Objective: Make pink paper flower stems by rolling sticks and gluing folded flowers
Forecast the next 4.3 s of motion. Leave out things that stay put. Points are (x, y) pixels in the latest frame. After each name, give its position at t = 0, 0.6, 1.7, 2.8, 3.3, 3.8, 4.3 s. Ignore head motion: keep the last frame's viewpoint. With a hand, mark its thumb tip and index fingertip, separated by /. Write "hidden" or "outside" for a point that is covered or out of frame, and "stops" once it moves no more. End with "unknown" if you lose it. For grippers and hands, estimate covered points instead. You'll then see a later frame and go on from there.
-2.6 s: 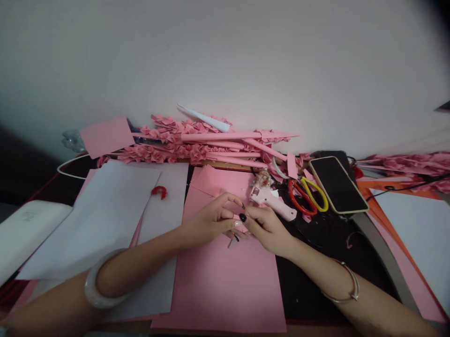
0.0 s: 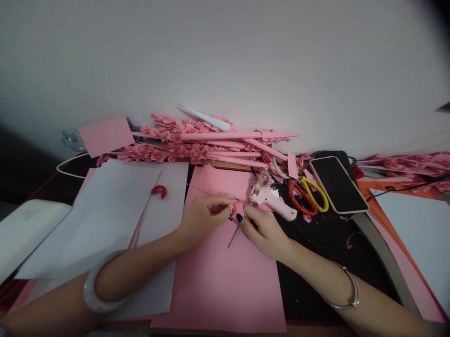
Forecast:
left hand: (234, 209)/(239, 206) (237, 202)/(229, 231) (241, 214)/(231, 234) (243, 221)/(232, 242) (241, 218)/(236, 236) (242, 223)/(240, 238) (229, 228)/(219, 238)

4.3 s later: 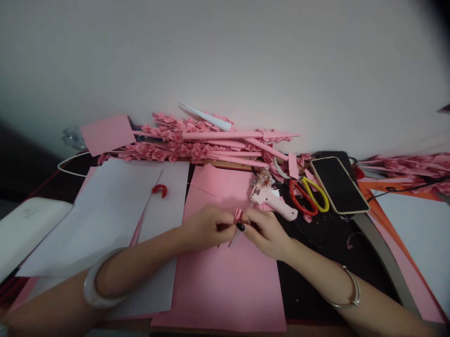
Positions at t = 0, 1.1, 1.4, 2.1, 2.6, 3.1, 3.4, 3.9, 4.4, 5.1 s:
left hand: (230, 227)/(220, 238) (231, 210)/(229, 223) (234, 213)/(231, 224) (233, 214)/(229, 226) (233, 215)/(227, 226) (232, 212)/(231, 223) stops
right hand: (240, 224)/(251, 232) (244, 212)/(254, 224) (245, 216)/(254, 225) (248, 215)/(256, 226) (250, 218)/(251, 224) stops

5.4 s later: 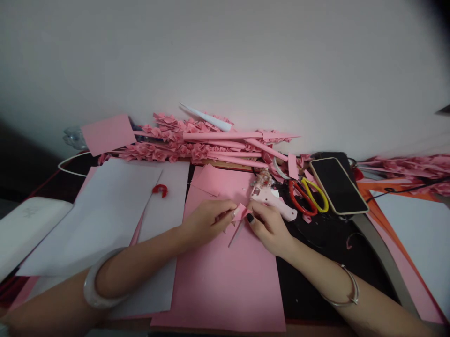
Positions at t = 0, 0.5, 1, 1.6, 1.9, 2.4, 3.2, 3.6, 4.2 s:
right hand: (249, 218)/(252, 225) (251, 217)/(253, 225) (252, 218)/(251, 225) (250, 215)/(246, 222) (248, 213)/(249, 224) (246, 214)/(243, 222) stops

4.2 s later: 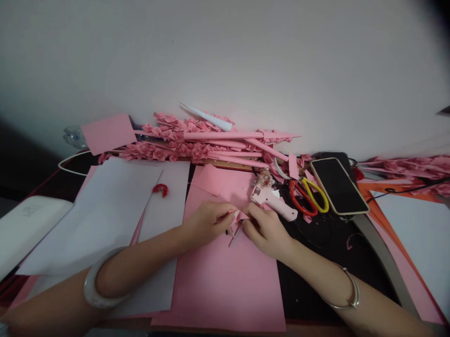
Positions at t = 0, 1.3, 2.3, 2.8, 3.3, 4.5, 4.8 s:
left hand: (233, 214)/(232, 228) (236, 202)/(244, 207) (247, 223)/(239, 227) (242, 218)/(240, 224) (231, 203)/(234, 207) (230, 219)/(236, 210) (230, 218)/(235, 210)
right hand: (245, 220)/(245, 224) (245, 226)/(234, 203) (245, 214)/(251, 229) (247, 210)/(258, 225) (244, 211)/(252, 225) (244, 215)/(251, 227) (244, 216)/(251, 228)

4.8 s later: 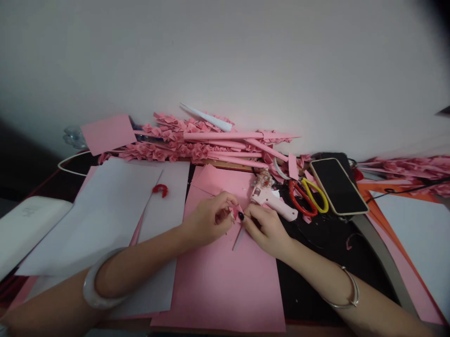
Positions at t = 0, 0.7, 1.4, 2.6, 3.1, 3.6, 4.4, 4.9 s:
left hand: (230, 218)/(235, 210) (230, 214)/(236, 214) (236, 211)/(237, 215) (241, 215)/(230, 232) (242, 221)/(234, 231) (243, 214)/(239, 232) (240, 211)/(242, 221) (238, 212)/(239, 221)
right hand: (244, 217)/(251, 228) (244, 221)/(246, 230) (246, 213)/(252, 225) (244, 216)/(249, 227) (245, 213)/(250, 226) (245, 214)/(251, 228) (239, 217)/(245, 213) (238, 219)/(246, 213)

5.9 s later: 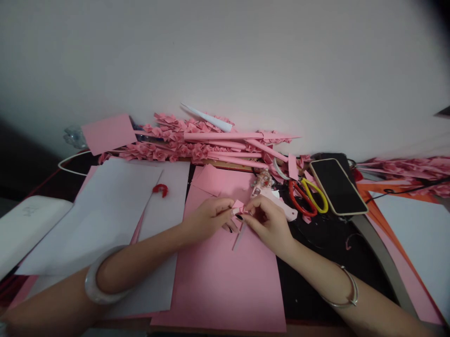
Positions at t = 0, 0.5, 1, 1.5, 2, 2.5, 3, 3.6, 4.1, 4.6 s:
small folded pink paper flower: (238, 208) (238, 209) (238, 210) (239, 213) (238, 217) (239, 218) (238, 218) (241, 219) (241, 211) (240, 209)
right hand: (242, 213)/(246, 213) (245, 210)/(249, 213) (244, 206)/(250, 213) (247, 207)/(251, 212) (244, 210)/(249, 216) (244, 209)/(253, 226) (241, 213)/(249, 226) (247, 207)/(255, 221) (248, 206)/(252, 209) (245, 209)/(251, 213)

